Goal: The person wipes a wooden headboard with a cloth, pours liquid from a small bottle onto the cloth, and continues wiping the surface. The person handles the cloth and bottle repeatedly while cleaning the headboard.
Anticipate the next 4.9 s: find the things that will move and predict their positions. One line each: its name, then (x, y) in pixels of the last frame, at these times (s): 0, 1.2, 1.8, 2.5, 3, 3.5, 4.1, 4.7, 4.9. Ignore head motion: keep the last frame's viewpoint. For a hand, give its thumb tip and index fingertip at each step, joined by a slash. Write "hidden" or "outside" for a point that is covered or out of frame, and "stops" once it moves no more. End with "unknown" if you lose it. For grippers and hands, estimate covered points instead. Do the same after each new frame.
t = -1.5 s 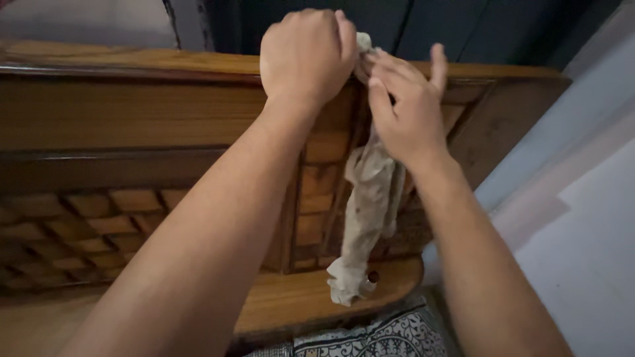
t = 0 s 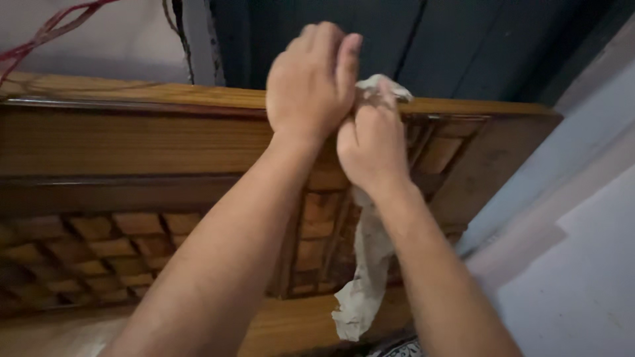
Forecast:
off-white cloth rag: (371, 243) (440, 106) (406, 177) (377, 182) (492, 155) (468, 187) (494, 196) (511, 214) (487, 203)
left hand: (356, 36)/(340, 46) (366, 43)/(340, 73) (356, 44)/(338, 73) (352, 41)/(335, 71) (351, 44)/(335, 79) (352, 56)/(334, 79) (499, 98)/(470, 105) (501, 93)/(469, 103) (514, 73)/(475, 93)
right hand: (351, 110)/(342, 105) outside (448, 106)/(443, 93) (434, 97)/(422, 82) (566, 97)/(555, 92) (473, 91)/(461, 87) (554, 109)/(539, 108) (530, 114)/(516, 111) (503, 107)/(490, 104)

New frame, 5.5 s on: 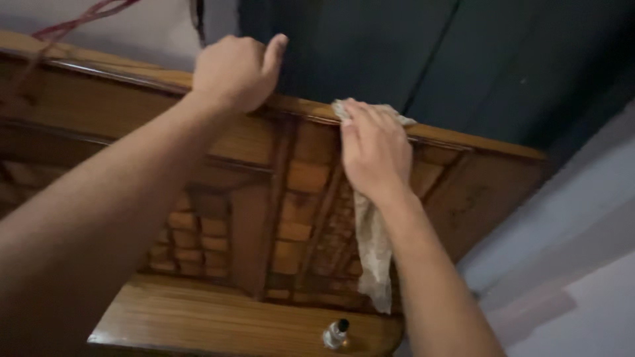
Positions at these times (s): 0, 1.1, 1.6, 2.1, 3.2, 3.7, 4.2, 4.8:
off-white cloth rag: (371, 223) (208, 207) (311, 214) (253, 219) (315, 201) (265, 168) (365, 84) (332, 141)
left hand: (283, 38)/(257, 76) (165, 6)/(170, 41) (178, 27)/(178, 50) (175, 24)/(182, 49) (186, 24)/(185, 53) (186, 23)/(184, 48) (177, 18)/(177, 47) (173, 15)/(175, 41)
right hand: (352, 121)/(351, 103) (194, 123)/(226, 77) (326, 109)/(344, 98) (227, 93)/(245, 83) (330, 109)/(334, 102) (298, 69)/(293, 66) outside (310, 92)/(325, 94)

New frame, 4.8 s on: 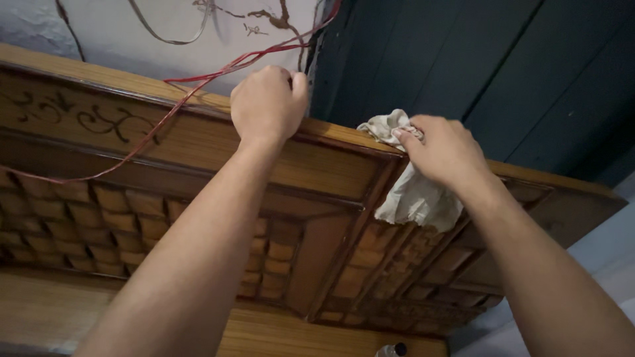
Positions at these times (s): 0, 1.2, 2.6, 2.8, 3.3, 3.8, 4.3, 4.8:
off-white cloth rag: (415, 178) (302, 139) (378, 127) (337, 120) (421, 143) (320, 117) (437, 150) (473, 182)
left hand: (296, 72)/(287, 90) (294, 56)/(296, 75) (300, 74)/(291, 95) (300, 79)/(291, 96) (300, 77)/(293, 98) (308, 80)/(293, 96) (428, 120)/(409, 130) (548, 126)/(502, 149)
right hand: (399, 136)/(407, 136) (297, 128)/(305, 131) (320, 123)/(326, 129) (351, 126)/(352, 127) (436, 142)/(436, 141) (320, 124)/(324, 127) (437, 141)/(437, 140) (482, 175)/(492, 167)

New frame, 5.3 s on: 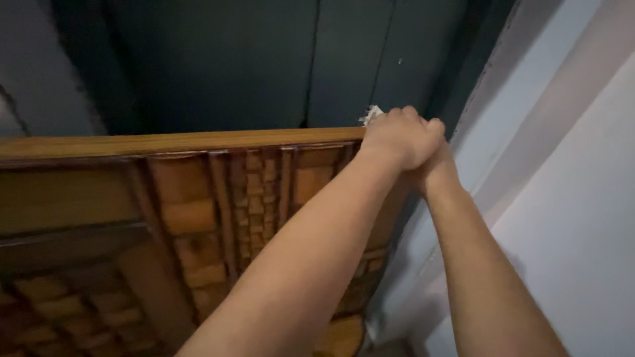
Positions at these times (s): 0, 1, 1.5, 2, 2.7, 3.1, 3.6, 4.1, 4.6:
off-white cloth rag: (373, 117) (359, 122) (238, 114) (179, 144) outside outside outside (85, 178) (195, 174)
left hand: (432, 118)/(409, 116) (410, 131)/(393, 131) (281, 114)/(279, 115) (108, 115)/(131, 122) outside outside outside (33, 80)/(85, 109) (174, 112)/(176, 128)
right hand: (394, 148)/(393, 129) (378, 144)/(387, 136) (252, 153)/(270, 124) (96, 155)/(116, 129) outside outside outside (87, 160)/(105, 138) (190, 138)/(186, 135)

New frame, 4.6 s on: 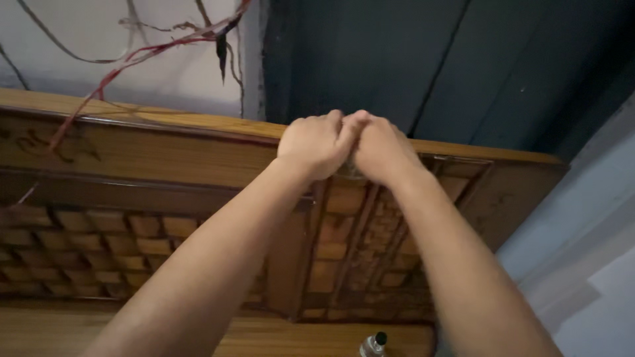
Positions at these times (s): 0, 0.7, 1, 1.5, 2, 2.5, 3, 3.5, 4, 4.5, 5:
off-white cloth rag: (352, 167) (487, 157) (549, 165) (576, 164) (552, 163) (499, 148) (394, 133) (293, 118) (302, 86) (333, 124) (268, 120)
left hand: (361, 117)/(337, 128) (535, 173)/(465, 138) (597, 186)/(517, 150) (621, 182)/(544, 160) (597, 176)/(553, 160) (544, 166)/(499, 147) (433, 150)/(383, 127) (320, 151)/(284, 100) (247, 47)/(242, 41) (315, 87)/(319, 72) (322, 128)/(315, 120)
right hand: (357, 138)/(348, 135) (486, 143)/(480, 140) (542, 155)/(531, 152) (565, 156)/(554, 160) (548, 155)/(539, 158) (500, 141)/(493, 142) (400, 122)/(396, 129) (293, 117)/(294, 109) (351, 68)/(327, 65) (343, 94)/(341, 81) (338, 128)/(330, 104)

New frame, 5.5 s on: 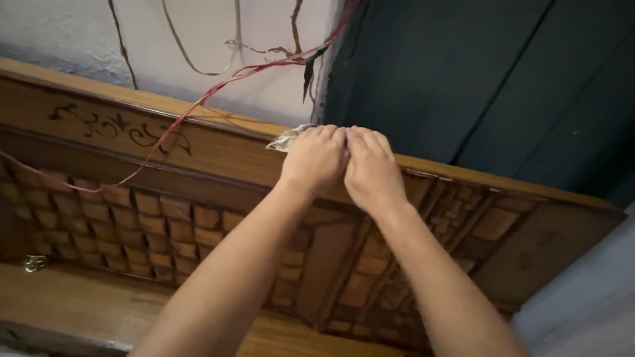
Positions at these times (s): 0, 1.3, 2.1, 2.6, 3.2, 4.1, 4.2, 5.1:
off-white cloth rag: (296, 139) (133, 137) (259, 138) (370, 149) (431, 158) (542, 183) (546, 184) (538, 185)
left hand: (345, 145)/(341, 139) (193, 129)/(190, 123) (306, 148)/(306, 136) (416, 162)/(410, 154) (478, 175)/(474, 163) (592, 203)/(584, 190) (599, 206)/(590, 195) (592, 201)/(586, 196)
right hand: (356, 151)/(348, 131) (193, 130)/(196, 120) (315, 148)/(310, 135) (427, 161)/(418, 150) (497, 171)/(489, 163) (622, 202)/(604, 192) (631, 203)/(614, 193) (613, 197)/(603, 198)

